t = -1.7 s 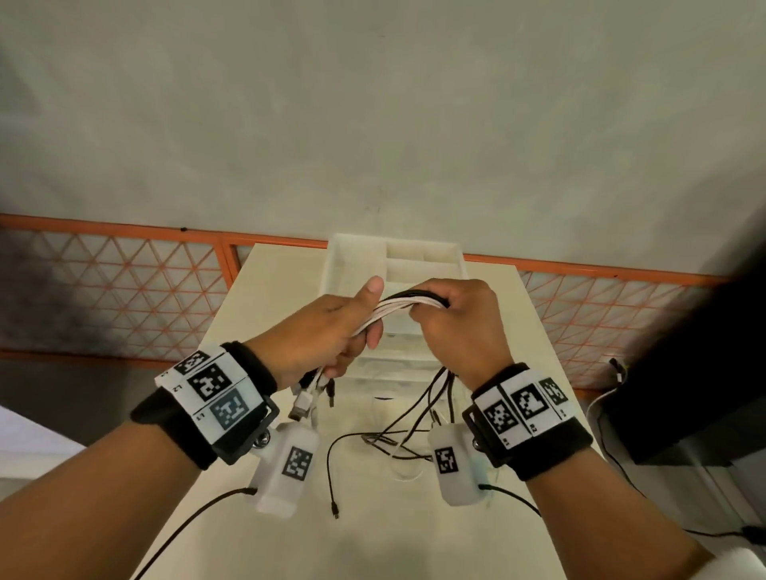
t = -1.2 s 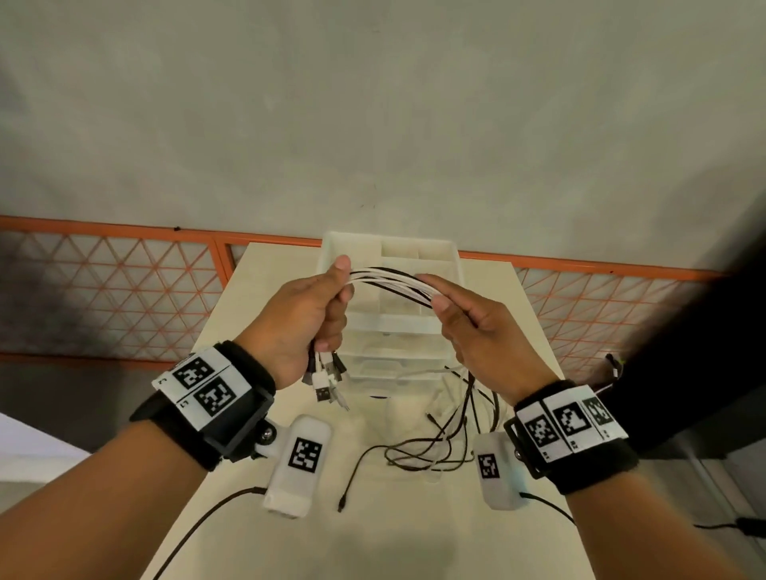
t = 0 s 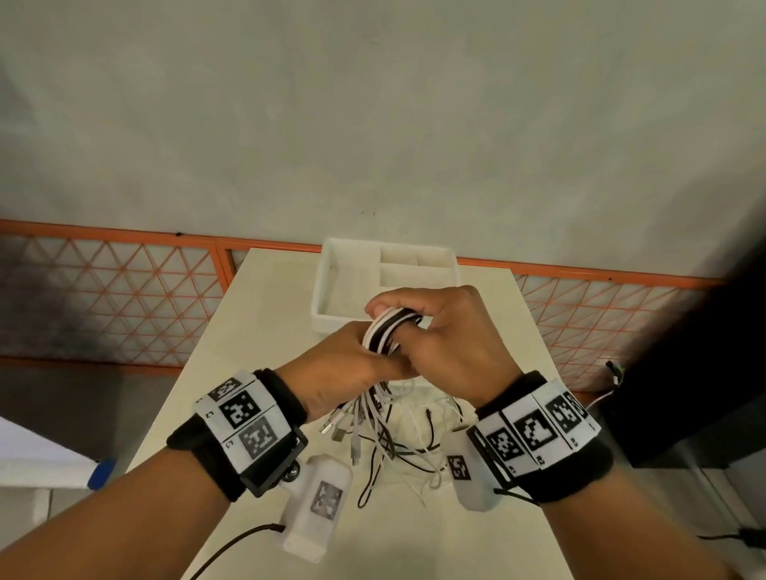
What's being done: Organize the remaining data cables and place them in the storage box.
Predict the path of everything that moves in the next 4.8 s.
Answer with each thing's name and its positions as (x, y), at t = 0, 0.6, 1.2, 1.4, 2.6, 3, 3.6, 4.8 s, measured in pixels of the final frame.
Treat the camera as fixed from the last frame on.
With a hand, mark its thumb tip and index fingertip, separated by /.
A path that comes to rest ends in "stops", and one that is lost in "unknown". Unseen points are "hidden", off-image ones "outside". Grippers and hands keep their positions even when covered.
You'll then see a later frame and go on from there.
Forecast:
bundle of black and white data cables: (383, 353) (341, 312) (334, 303) (343, 324) (330, 283) (337, 290) (349, 326) (331, 309)
left hand: (425, 373)/(423, 364) (374, 255)/(367, 302) (362, 250)/(355, 291) (382, 279)/(365, 315) (372, 252)/(364, 278) (379, 262)/(369, 287) (370, 328)/(353, 354) (354, 271)/(357, 285)
right hand: (399, 319)/(370, 308) (366, 395)/(382, 414) (358, 367)/(370, 389) (367, 401)/(421, 406) (457, 411)/(446, 419) (445, 422)/(446, 396) (415, 331)/(443, 352) (388, 377)/(389, 358)

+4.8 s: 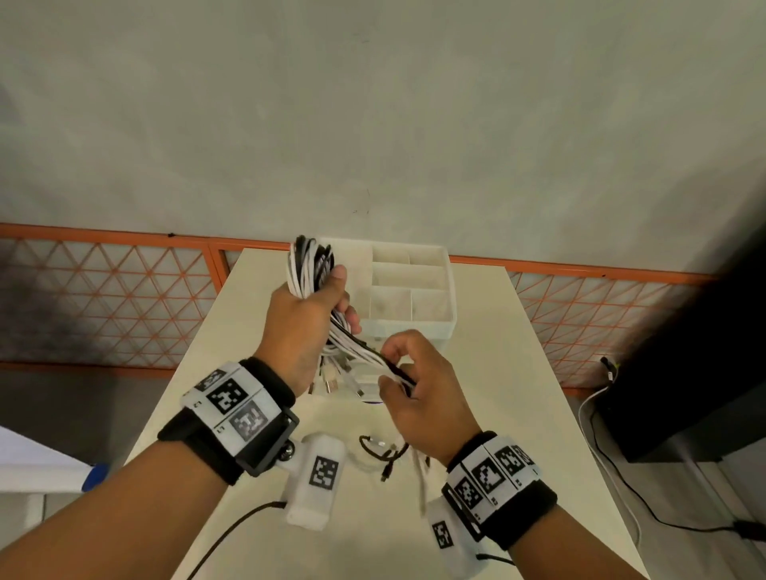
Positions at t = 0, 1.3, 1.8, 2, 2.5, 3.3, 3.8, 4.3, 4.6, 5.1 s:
bundle of black and white data cables: (321, 309) (375, 340) (360, 338) (350, 335) (335, 347) (330, 318) (309, 309) (287, 301) (326, 310) (322, 329)
left hand: (344, 270)/(347, 285) (385, 337)/(388, 343) (417, 306)/(391, 319) (385, 304)/(380, 315) (370, 337)/(366, 333) (353, 313)/(359, 309) (330, 295)/(331, 289) (310, 281)/(309, 276) (345, 304)/(346, 290) (355, 320)/(357, 313)
right hand: (380, 376)/(380, 357) (396, 327)/(400, 335) (378, 346)/(365, 329) (363, 365)/(353, 327) (405, 329)/(397, 274) (342, 400)/(354, 335) (368, 366)/(355, 348) (422, 397)/(406, 377) (336, 390)/(347, 355) (376, 378)/(384, 405)

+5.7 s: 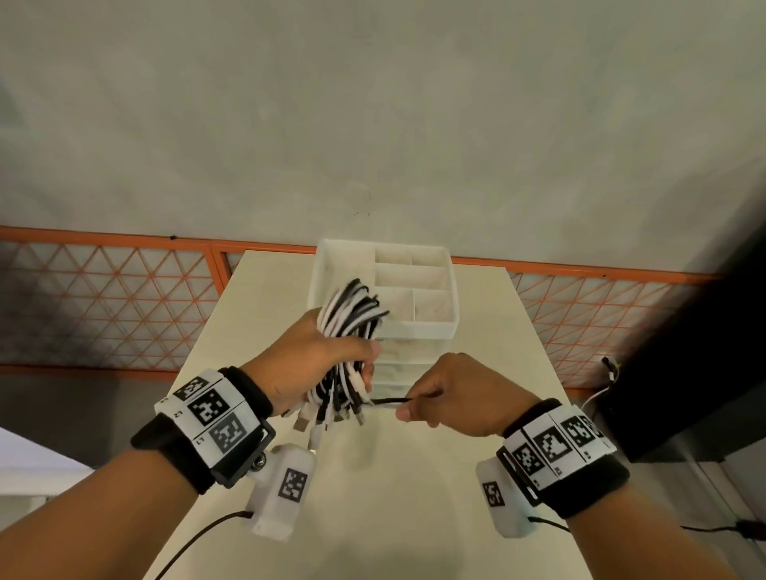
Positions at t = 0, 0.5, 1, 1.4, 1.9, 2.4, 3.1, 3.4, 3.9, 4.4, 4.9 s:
bundle of black and white data cables: (345, 349) (367, 372) (357, 354) (367, 355) (363, 349) (368, 363) (369, 347) (368, 359) (373, 364) (373, 378) (401, 388)
left hand: (379, 348)/(376, 348) (400, 382)/(401, 354) (389, 325)/(384, 328) (393, 315)/(401, 332) (398, 325)/(399, 329) (398, 351)/(405, 351) (389, 350)/(397, 344) (380, 363)/(381, 340) (386, 372)/(374, 337) (386, 388)/(371, 355) (366, 390)/(366, 385)
right hand: (394, 406)/(397, 414) (399, 365)/(397, 369) (407, 324)/(404, 344) (382, 335)/(382, 363) (382, 346)/(375, 356) (384, 360)/(397, 357) (353, 391)/(366, 317) (345, 404)/(366, 319) (365, 408)/(371, 329) (368, 417)/(374, 348) (400, 427)/(404, 367)

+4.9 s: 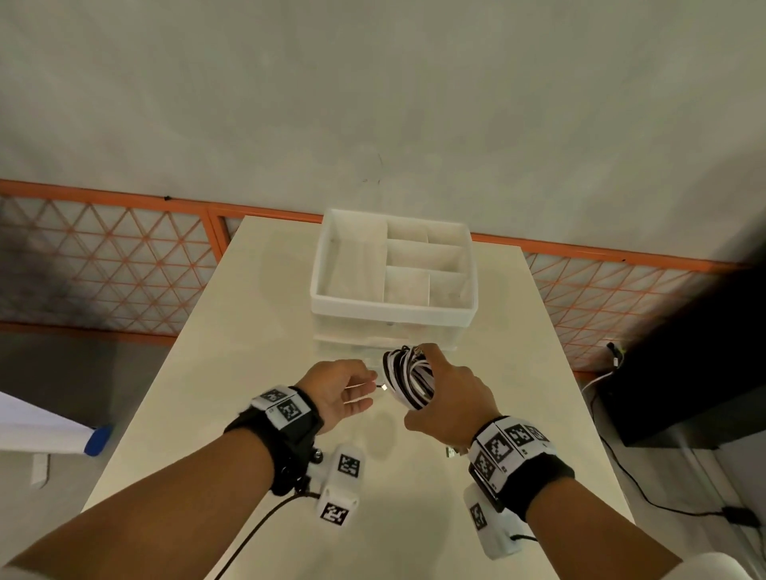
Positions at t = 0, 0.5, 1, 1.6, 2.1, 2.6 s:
bundle of black and white data cables: (410, 378) (421, 384) (393, 362) (364, 384) (371, 385) (399, 374)
clear plastic storage box drawer: (383, 366) (382, 376) (369, 377) stops
left hand: (372, 377)/(372, 371) (393, 392)/(390, 397) (351, 422)/(359, 393) (361, 411)/(369, 371) (379, 427)/(370, 387) (384, 385)/(384, 336)
right hand: (408, 420)/(414, 355) (416, 427)/(420, 358) (398, 406)/(390, 331) (381, 417)/(357, 362) (394, 421)/(372, 394) (392, 432)/(383, 401)

